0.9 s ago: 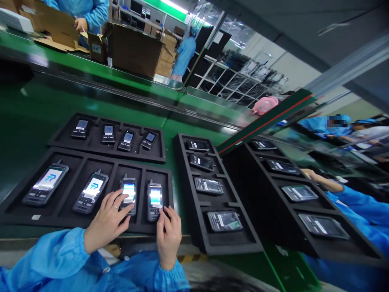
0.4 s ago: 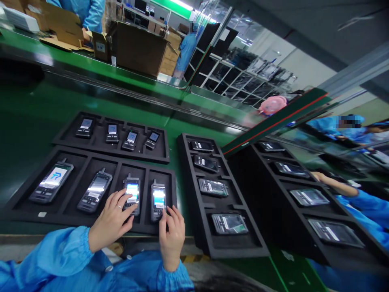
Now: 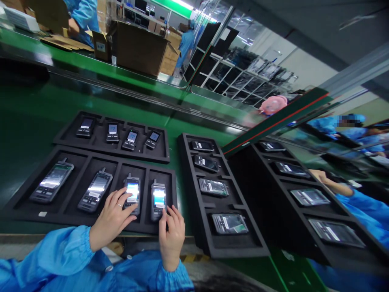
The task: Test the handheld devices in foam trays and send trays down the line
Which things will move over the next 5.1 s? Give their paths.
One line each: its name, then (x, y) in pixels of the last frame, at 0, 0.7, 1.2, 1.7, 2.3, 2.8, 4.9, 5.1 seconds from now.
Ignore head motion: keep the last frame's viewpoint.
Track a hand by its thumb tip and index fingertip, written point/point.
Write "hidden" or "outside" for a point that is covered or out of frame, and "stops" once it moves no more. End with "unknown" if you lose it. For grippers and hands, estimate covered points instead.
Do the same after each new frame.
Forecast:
black foam tray with four handheld devices: (95, 191) (95, 191) (95, 191) (95, 191) (95, 191) (95, 191) (149, 210) (207, 202)
left hand: (133, 211)/(136, 205) (138, 199)/(138, 185) (134, 198)/(134, 185) (131, 201)/(133, 190) (131, 202)/(136, 195) (94, 187)/(97, 178) (73, 118)/(87, 125) (150, 130)/(157, 136)
right hand: (164, 215)/(162, 210) (164, 204)/(168, 192) (162, 202)/(161, 191) (166, 207)/(165, 198) (165, 207)/(168, 193) (170, 208)/(172, 195) (218, 275)/(218, 249) (242, 279)/(251, 257)

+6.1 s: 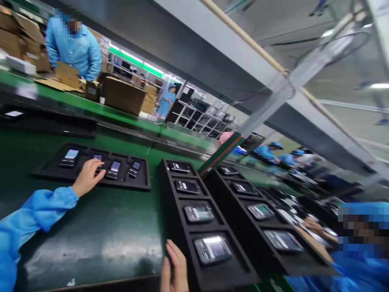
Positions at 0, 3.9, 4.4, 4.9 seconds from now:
black foam tray: (97, 169) (76, 221) stops
black handheld device: (70, 157) (39, 207) (40, 209) (33, 207)
left hand: (105, 172)/(104, 166) (31, 199)/(38, 189) (35, 199)/(40, 193) (26, 222)/(35, 211)

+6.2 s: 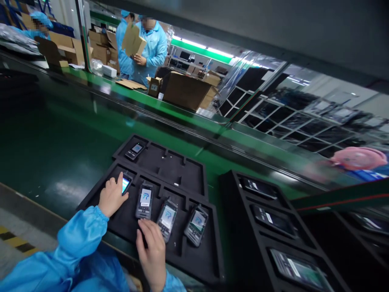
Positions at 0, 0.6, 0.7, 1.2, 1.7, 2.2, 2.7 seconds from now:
black handheld device: (123, 185) (155, 224) (156, 222) (154, 225) (156, 229) (159, 232) (159, 234)
left hand: (126, 191)/(121, 174) (161, 231)/(161, 206) (162, 230)/(160, 204) (162, 223)/(153, 200) (162, 256)/(158, 202) (163, 262)/(164, 210) (161, 260)/(163, 212)
right hand: (140, 232)/(137, 222) (155, 258)/(153, 252) (159, 259)/(158, 253) (155, 257)/(166, 228) (156, 267)/(164, 230) (157, 263)/(163, 232) (157, 262)/(164, 234)

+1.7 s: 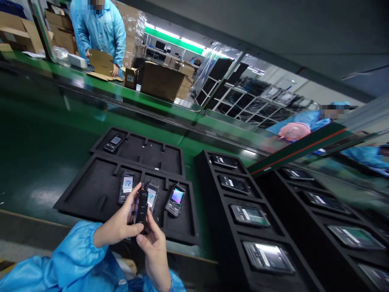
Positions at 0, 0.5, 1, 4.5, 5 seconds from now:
black handheld device: (141, 209) (144, 212) (143, 213) (96, 184) (96, 184)
left hand: (143, 225)/(139, 185) (145, 230)/(145, 190) (143, 230)/(144, 193) (122, 145)/(114, 133) (133, 186)/(135, 170)

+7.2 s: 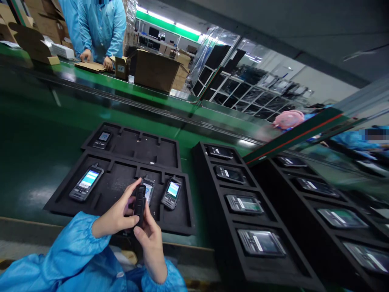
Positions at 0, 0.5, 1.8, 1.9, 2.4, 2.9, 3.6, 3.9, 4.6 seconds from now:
black handheld device: (139, 208) (141, 207) (120, 191) stops
black handheld device: (148, 191) (148, 191) (150, 191) (151, 191) (153, 210) (149, 208) (152, 210) (154, 210) (153, 194)
left hand: (140, 216)/(140, 180) (141, 218)/(142, 182) (153, 200)/(156, 180) (152, 198)/(152, 176) (157, 205)/(155, 185) (151, 208)/(146, 180) (150, 222)/(149, 183) (150, 219)/(151, 183) (157, 196)/(150, 173)
right hand: (136, 226)/(140, 198) (139, 224)/(144, 198) (164, 215)/(159, 210) (163, 216)/(158, 211) (152, 225)/(152, 223) (146, 227)/(152, 203) (145, 229)/(152, 203) (149, 229)/(152, 203) (166, 194)/(187, 189)

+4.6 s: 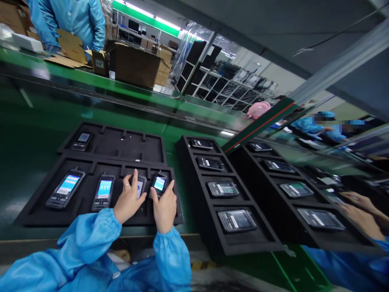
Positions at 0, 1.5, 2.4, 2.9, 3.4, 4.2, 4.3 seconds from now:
black handheld device: (159, 187) (130, 212) (126, 211) (124, 211) (124, 209) (133, 209) (133, 209)
left hand: (143, 192)/(135, 170) (131, 188)/(136, 186) (119, 190)/(124, 182) (117, 190)/(123, 183) (118, 188)/(124, 180) (136, 219)/(132, 180) (136, 220)/(133, 180)
right hand: (152, 189)/(172, 182) (146, 225)/(141, 221) (140, 227)/(138, 220) (136, 233)/(136, 217) (126, 231)/(131, 202) (126, 234)/(139, 203) (127, 235)/(138, 203)

